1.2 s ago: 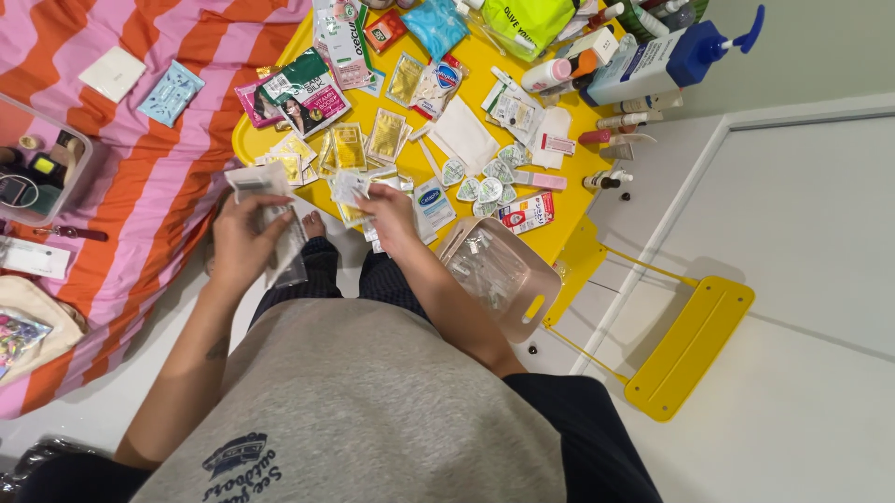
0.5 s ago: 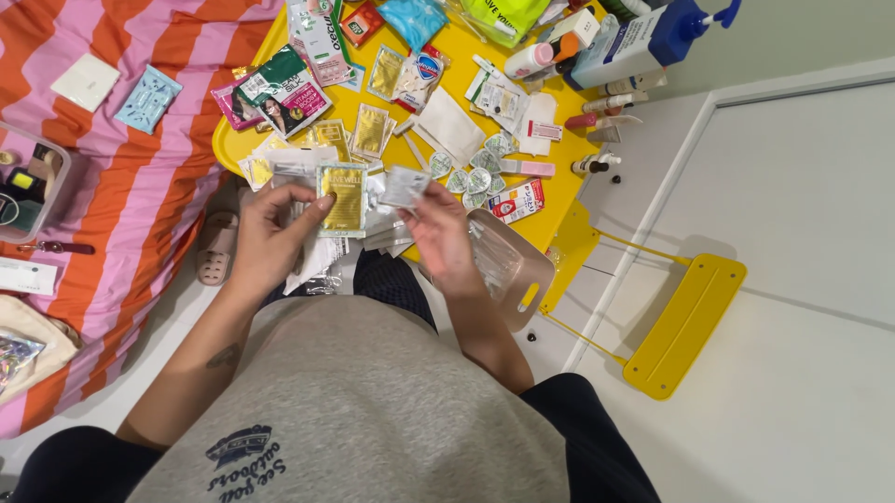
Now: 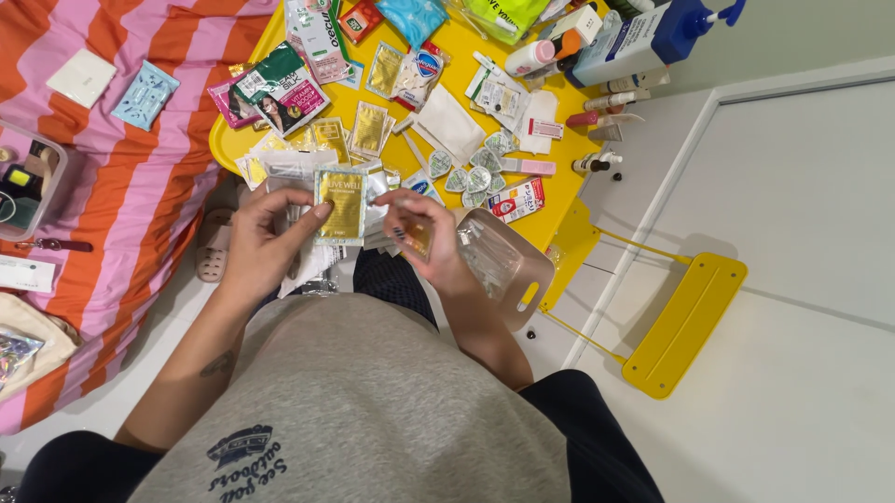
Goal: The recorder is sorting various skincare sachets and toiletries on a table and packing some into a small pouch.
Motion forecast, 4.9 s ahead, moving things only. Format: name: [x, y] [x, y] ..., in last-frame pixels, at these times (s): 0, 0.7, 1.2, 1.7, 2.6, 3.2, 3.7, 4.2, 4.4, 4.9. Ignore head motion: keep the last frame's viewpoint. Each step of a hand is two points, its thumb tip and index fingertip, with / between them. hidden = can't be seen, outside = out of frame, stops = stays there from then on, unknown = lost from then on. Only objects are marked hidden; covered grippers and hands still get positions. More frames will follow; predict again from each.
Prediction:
clear plastic pouch with white packets: [301, 212] [302, 216] [307, 214] [301, 213] [304, 204] [306, 196] [301, 186] [340, 175] [324, 174] [328, 201]
large gold Olivewell sachet: [340, 204] [343, 204] [345, 203] [338, 201] [342, 187] [367, 118] [382, 68] stops
small gold sachet with white back: [414, 235] hidden hidden hidden hidden hidden hidden [372, 189] [365, 184] [376, 201]
left hand: [324, 213]/[317, 210] [327, 217]/[321, 208] [329, 214]/[321, 204] [323, 214]/[317, 201] [325, 199]/[320, 193] [318, 193]/[322, 182] [316, 187]/[317, 173] [364, 179]/[356, 173] [346, 173]/[346, 173] [351, 219]/[349, 203]
right hand: [412, 201]/[389, 202] [368, 221]/[365, 216] [369, 220]/[367, 217] [359, 225]/[356, 219] [360, 213]/[357, 212] [381, 147]/[380, 145] [394, 110]/[392, 116] [401, 151]/[385, 140] [395, 174]/[385, 155] [389, 222]/[393, 217]

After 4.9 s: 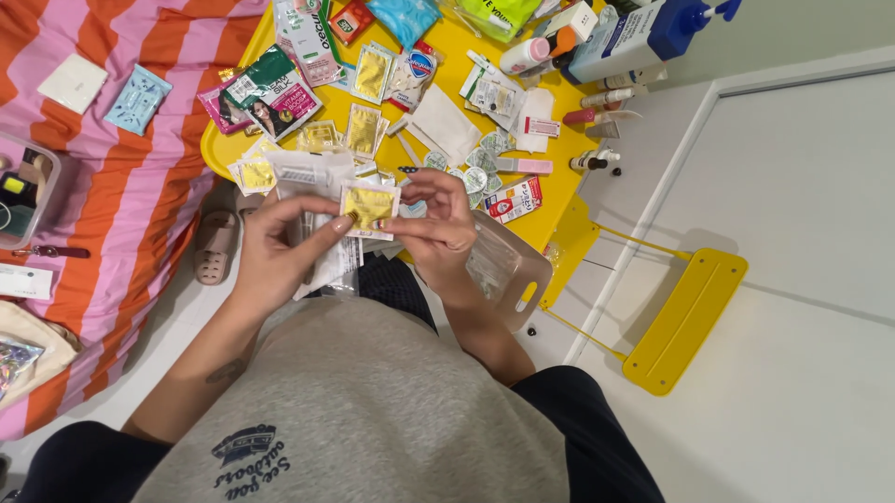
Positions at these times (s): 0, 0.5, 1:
clear plastic pouch with white packets: [319, 210] [300, 217] [176, 187]
small gold sachet with white back: [368, 208] [354, 210] [330, 190]
left hand: [343, 227]/[341, 211] [330, 229]/[324, 216] [200, 188]/[195, 175]
right hand: [381, 229]/[385, 224] [382, 225]/[377, 198] [344, 202]/[341, 193]

